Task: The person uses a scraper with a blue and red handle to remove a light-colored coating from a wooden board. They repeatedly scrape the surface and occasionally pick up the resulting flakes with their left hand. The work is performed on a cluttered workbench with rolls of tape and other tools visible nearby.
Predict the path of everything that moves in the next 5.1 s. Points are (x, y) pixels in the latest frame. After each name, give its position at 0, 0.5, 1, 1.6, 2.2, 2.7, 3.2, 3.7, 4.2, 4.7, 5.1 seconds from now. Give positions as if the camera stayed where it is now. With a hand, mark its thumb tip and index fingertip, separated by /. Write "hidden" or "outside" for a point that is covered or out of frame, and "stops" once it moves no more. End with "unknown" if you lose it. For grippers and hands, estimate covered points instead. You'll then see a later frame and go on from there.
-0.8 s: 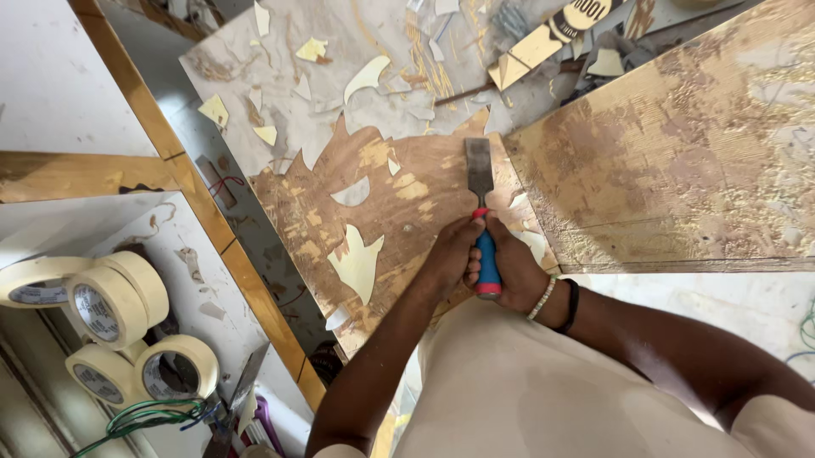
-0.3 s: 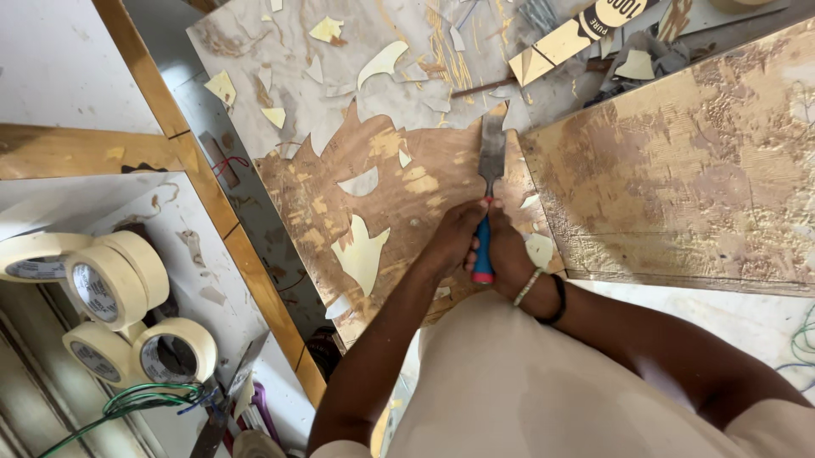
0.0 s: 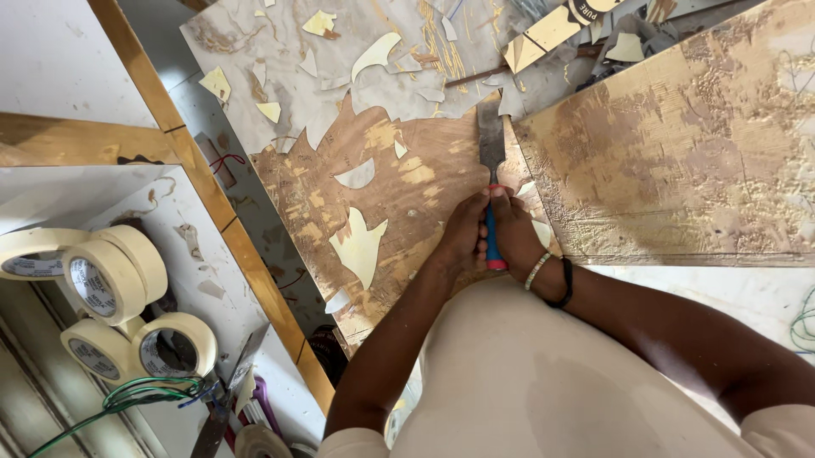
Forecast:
scraper with blue and red handle: (493, 188) (509, 201) (607, 157) (622, 147) (616, 145) (618, 141) (617, 142) (560, 179) (543, 189) (510, 178) (501, 174)
yellow strip with black 100% label: (569, 18) (569, 18) (569, 18) (569, 18) (569, 18) outside outside stops
thin brown stick: (475, 79) (475, 79) (475, 79) (475, 79) (475, 79) (475, 79) (502, 77) (507, 102) (512, 126) (518, 152) (518, 152)
small pale coating flake: hidden (509, 115) (511, 131) (524, 41) hidden hidden hidden hidden hidden hidden hidden
left hand: (482, 191)/(507, 200) (470, 186)/(497, 182) (530, 136)/(498, 109) (518, 34)/(509, 61) (521, 81)/(499, 29) (589, 57)/(561, 21) (506, 79)/(496, 73) (524, 151)/(532, 169) (541, 167)/(553, 187) (515, 159)/(525, 176) (508, 156)/(514, 178)
right hand: (498, 188)/(486, 209) (520, 210)/(505, 235) (619, 180)/(585, 211) (634, 170)/(601, 203) (624, 170)/(595, 200) (624, 171)/(598, 202) (624, 167)/(598, 199) (565, 193)/(555, 212) (572, 218)/(559, 223) (529, 201)/(521, 215) (515, 197)/(502, 216)

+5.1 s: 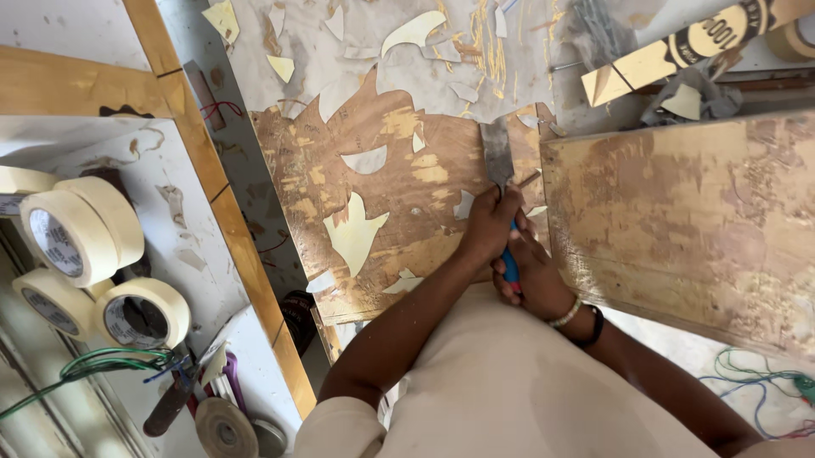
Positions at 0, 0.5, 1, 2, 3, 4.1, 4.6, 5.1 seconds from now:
scraper with blue and red handle: (506, 204) (517, 210) (520, 213) (516, 176) (508, 208) (472, 160) (482, 173) (508, 178)
left hand: (516, 186)/(517, 209) (518, 185)/(525, 202) (521, 173)/(531, 193) (520, 151)/(526, 179) (498, 181)/(518, 204) (464, 133)/(477, 155) (476, 125)/(485, 152) (505, 143)/(514, 172)
right hand: (514, 232)/(496, 247) (521, 247)/(520, 240) (531, 249)/(516, 245) (533, 199)/(515, 216) (536, 236)/(519, 246) (487, 176)/(469, 186) (495, 204)/(480, 212) (528, 217)/(507, 229)

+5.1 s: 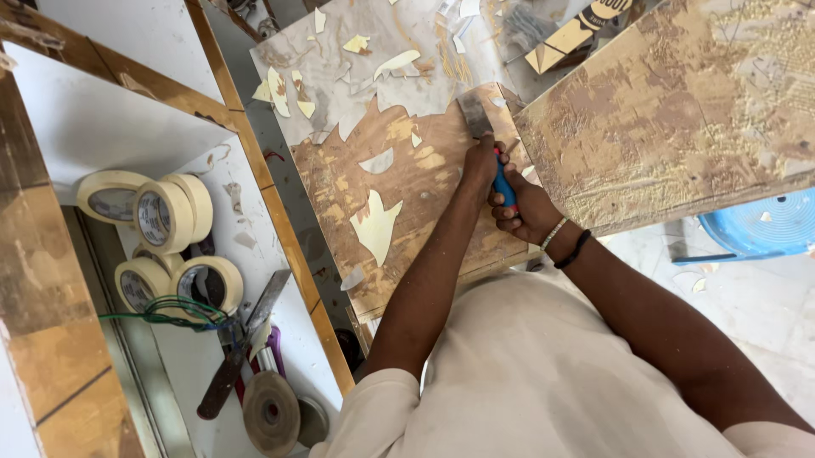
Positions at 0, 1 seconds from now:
scraper with blue and red handle: (493, 149) (478, 134)
left hand: (487, 133)/(501, 152) (477, 117)/(485, 132)
right hand: (513, 164)/(499, 178) (489, 134)/(479, 154)

